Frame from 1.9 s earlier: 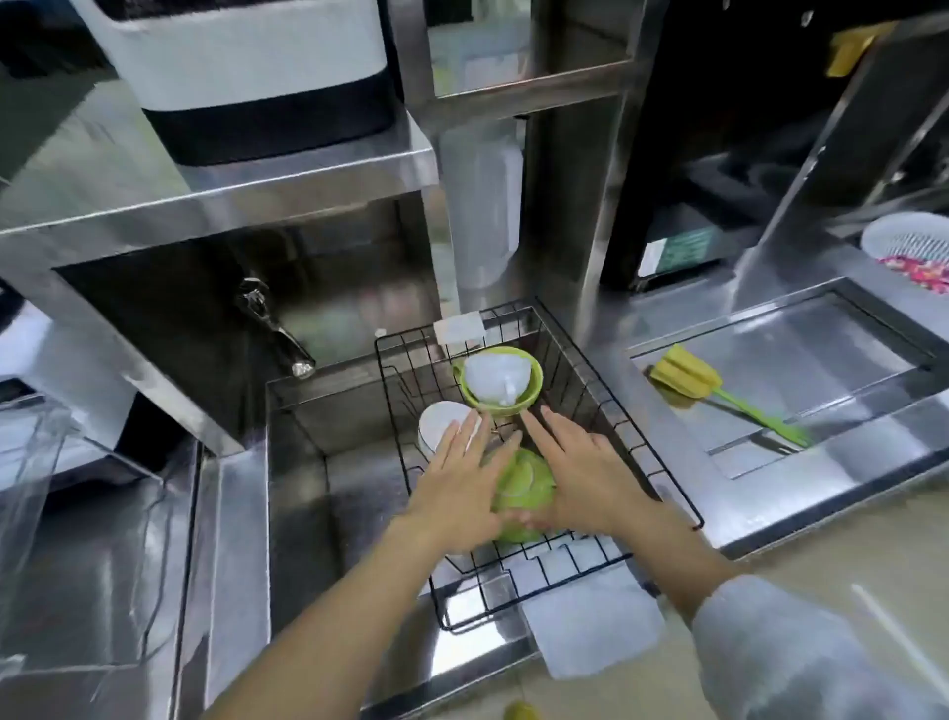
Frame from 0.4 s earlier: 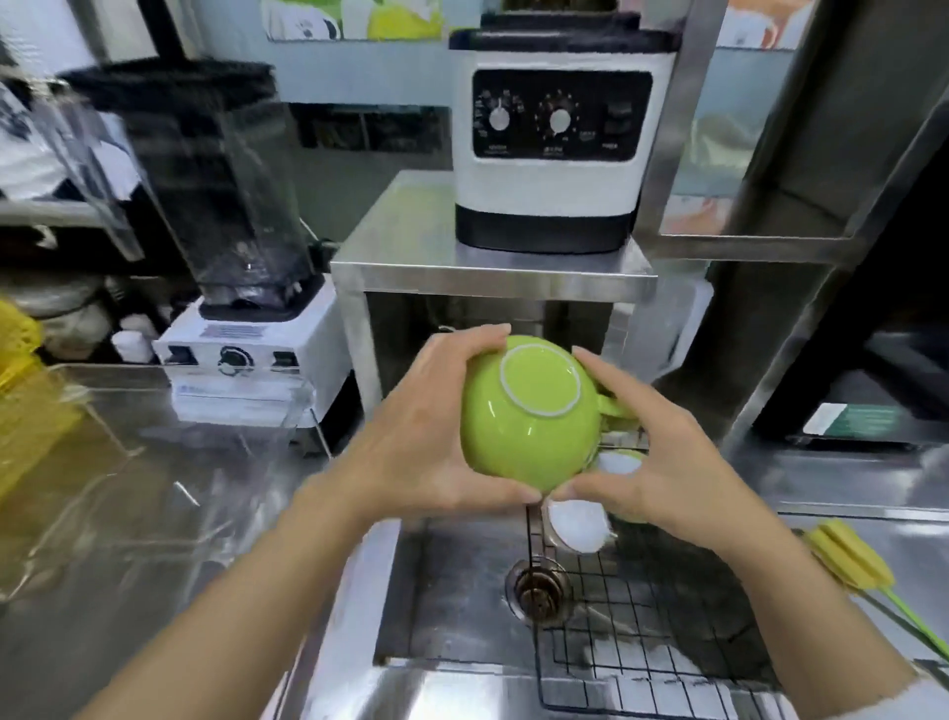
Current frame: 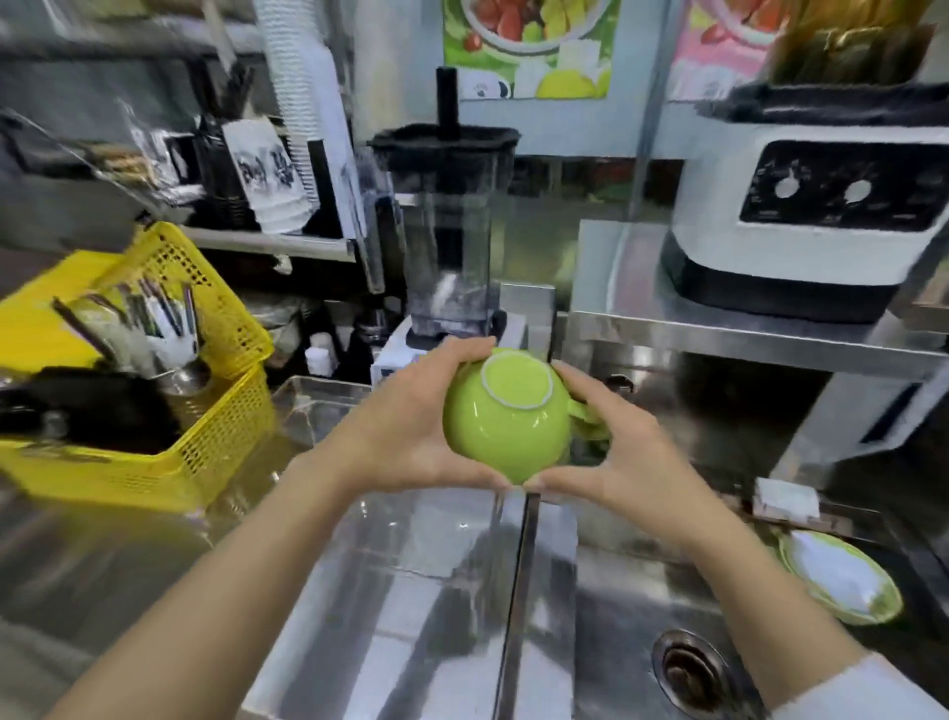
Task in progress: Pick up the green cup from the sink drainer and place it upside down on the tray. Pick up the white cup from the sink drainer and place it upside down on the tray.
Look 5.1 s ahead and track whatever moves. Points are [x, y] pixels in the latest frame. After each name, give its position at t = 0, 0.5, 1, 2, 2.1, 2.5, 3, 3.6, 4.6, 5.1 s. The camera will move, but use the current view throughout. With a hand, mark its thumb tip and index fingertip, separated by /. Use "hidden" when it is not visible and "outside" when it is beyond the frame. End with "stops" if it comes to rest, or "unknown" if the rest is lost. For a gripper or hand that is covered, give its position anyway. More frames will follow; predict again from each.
green cup: [509, 416] [434, 443] [430, 441] [439, 438] stops
plain white cup: [838, 573] [838, 573] [838, 573] [838, 573] [838, 573] [843, 573] [877, 506] [623, 405] [284, 442] [258, 474]
left hand: [513, 485]/[498, 344] [412, 482]/[415, 393] [421, 447]/[422, 361] [853, 572]/[842, 495] [845, 580]/[853, 516] [807, 558]/[829, 553] [852, 485]/[854, 457] [644, 468]/[585, 364] [287, 485]/[320, 401] [263, 514]/[303, 434]
right hand: [522, 490]/[542, 360] [429, 465]/[433, 399] [427, 454]/[445, 389] [844, 580]/[866, 516] [846, 597]/[860, 533] [848, 598]/[847, 569] [907, 538]/[888, 513] [657, 446]/[629, 409] [310, 457]/[332, 454] [291, 497]/[308, 481]

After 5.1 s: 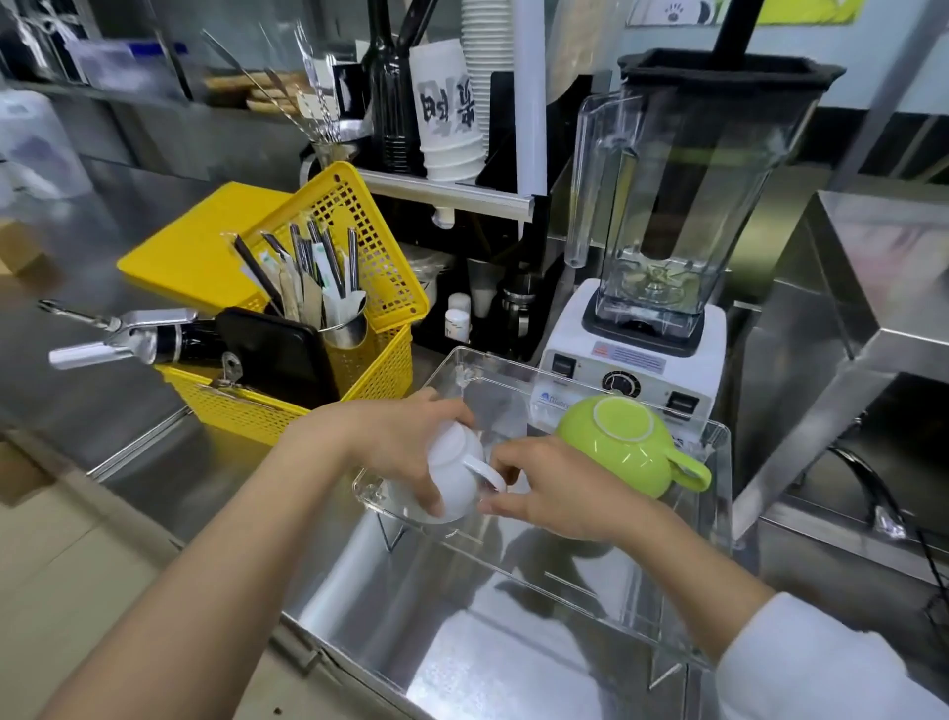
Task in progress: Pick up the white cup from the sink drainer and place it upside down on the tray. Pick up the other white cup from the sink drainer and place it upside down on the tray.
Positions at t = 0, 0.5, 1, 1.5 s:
left hand: [445, 513]/[479, 423] [756, 454]/[753, 358] outside outside
right hand: [475, 500]/[490, 482] [706, 477]/[736, 373] outside outside

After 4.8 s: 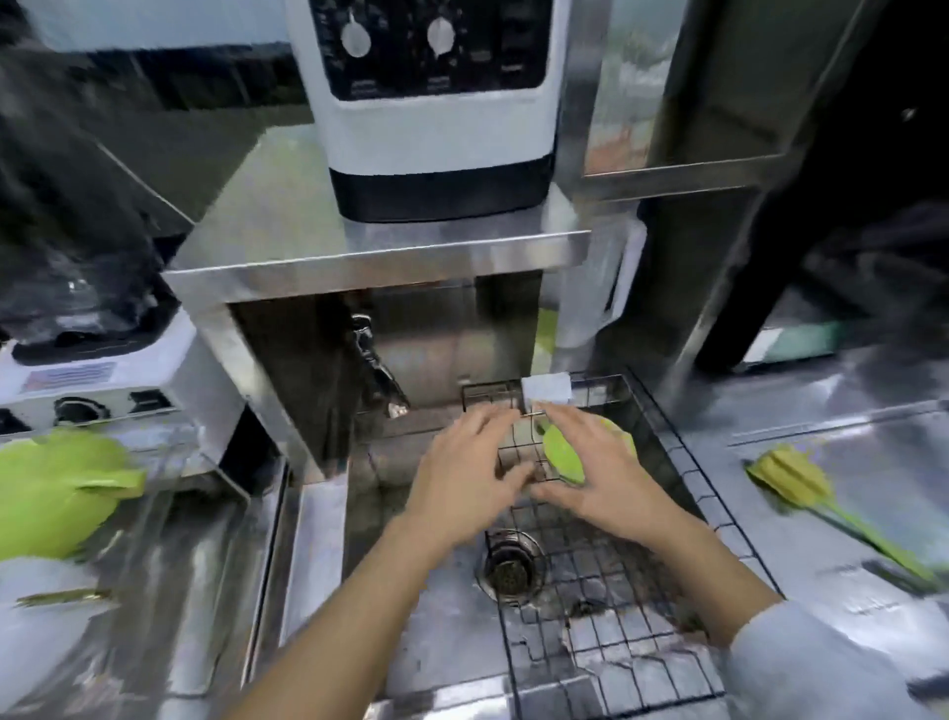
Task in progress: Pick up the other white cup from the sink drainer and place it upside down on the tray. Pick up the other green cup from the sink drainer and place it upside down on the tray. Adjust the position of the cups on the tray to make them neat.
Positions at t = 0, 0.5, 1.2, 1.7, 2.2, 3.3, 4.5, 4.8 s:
green cup: [586, 448] [588, 450] [564, 443] [227, 441] outside outside outside outside
left hand: [531, 456]/[521, 398] [556, 489]/[573, 470] [536, 409]/[545, 430] [219, 554]/[175, 358] outside outside outside outside/[19, 426]
right hand: [526, 484]/[536, 398] [609, 497]/[598, 476] [554, 407]/[548, 399] [266, 347]/[271, 365] outside outside [71, 469]/[90, 450] [88, 498]/[108, 460]

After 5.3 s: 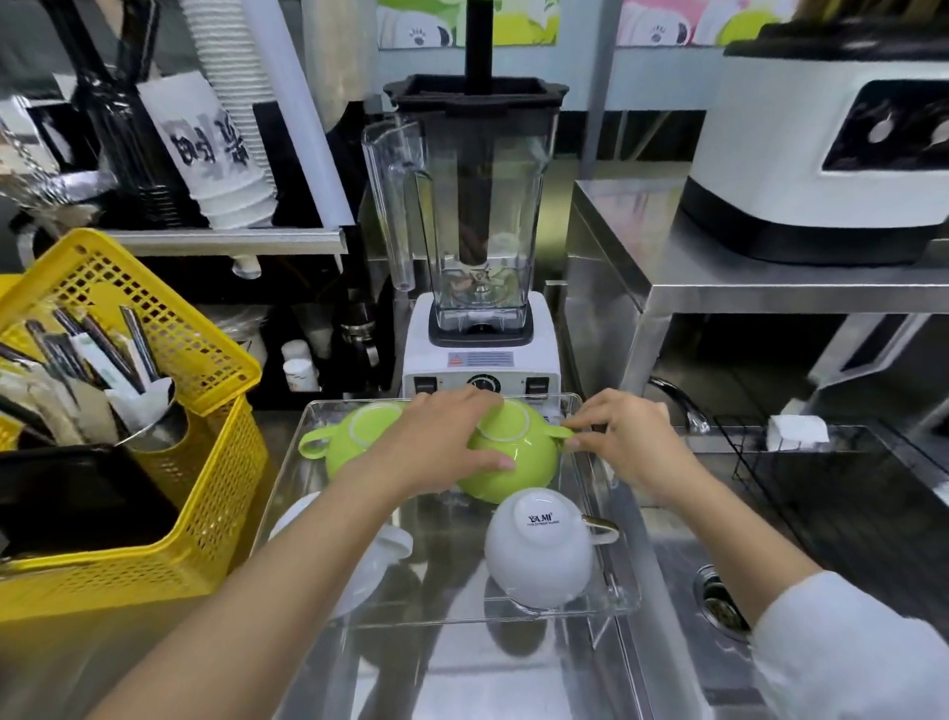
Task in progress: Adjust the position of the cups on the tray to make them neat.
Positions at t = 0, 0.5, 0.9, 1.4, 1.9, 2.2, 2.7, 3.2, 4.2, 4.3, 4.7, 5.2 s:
green cup: [366, 439] [366, 439] [366, 439] [366, 439] [366, 439] [366, 439] [366, 439] [366, 439] [382, 433] [382, 425] [383, 407] [372, 384]
left hand: [518, 457]/[509, 389] [544, 463]/[533, 407] [572, 568]/[562, 482] [565, 567]/[560, 480] [401, 522]/[387, 434] [333, 606]/[355, 463] [366, 597]/[371, 476] [329, 463]/[329, 426] [342, 383]/[350, 383] [348, 371]/[351, 369] [388, 366]/[376, 355] [394, 337]/[370, 319]
right hand: [560, 436]/[553, 420] [584, 473]/[581, 466] [589, 537]/[577, 511] [581, 535]/[577, 517] [447, 506]/[450, 490] [369, 538]/[383, 510] [396, 537]/[424, 540] [388, 500]/[404, 467] [386, 455]/[395, 354] [384, 456]/[397, 356] [381, 418]/[393, 316] [393, 325]/[410, 347]

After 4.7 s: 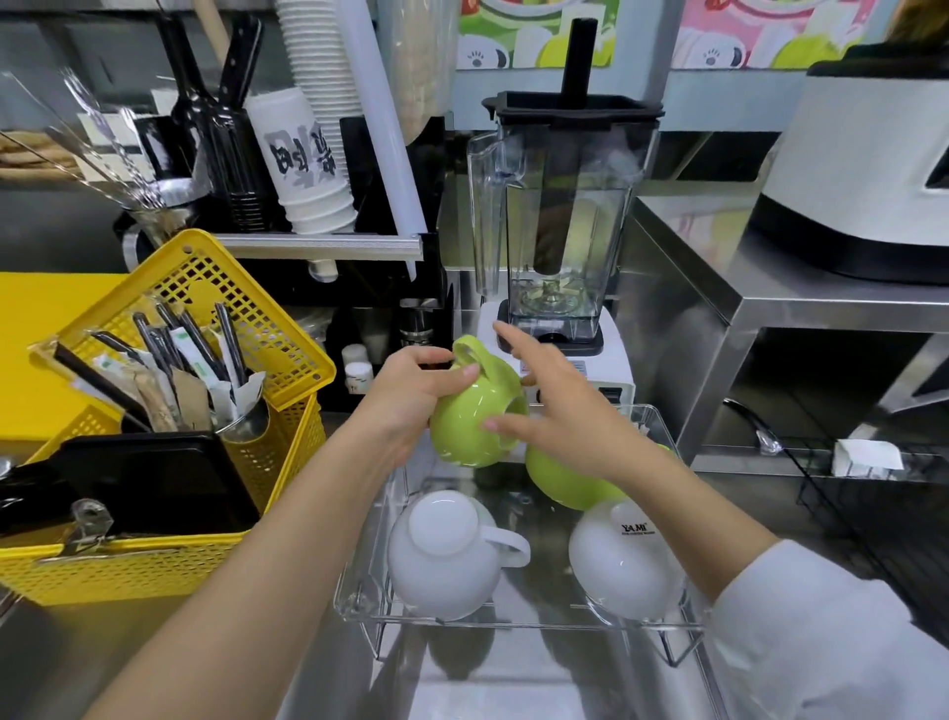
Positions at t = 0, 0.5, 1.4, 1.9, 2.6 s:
green cup: [476, 408] [476, 383] [447, 393] [450, 440] [443, 453]
left hand: [479, 369]/[461, 358] [499, 338]/[472, 321] [446, 376]/[451, 335] [454, 450]/[458, 386] [455, 468]/[453, 399]
right hand: [478, 418]/[490, 319] [498, 327]/[511, 350] [497, 387]/[515, 387] [492, 414]/[515, 422] [492, 429]/[514, 447]

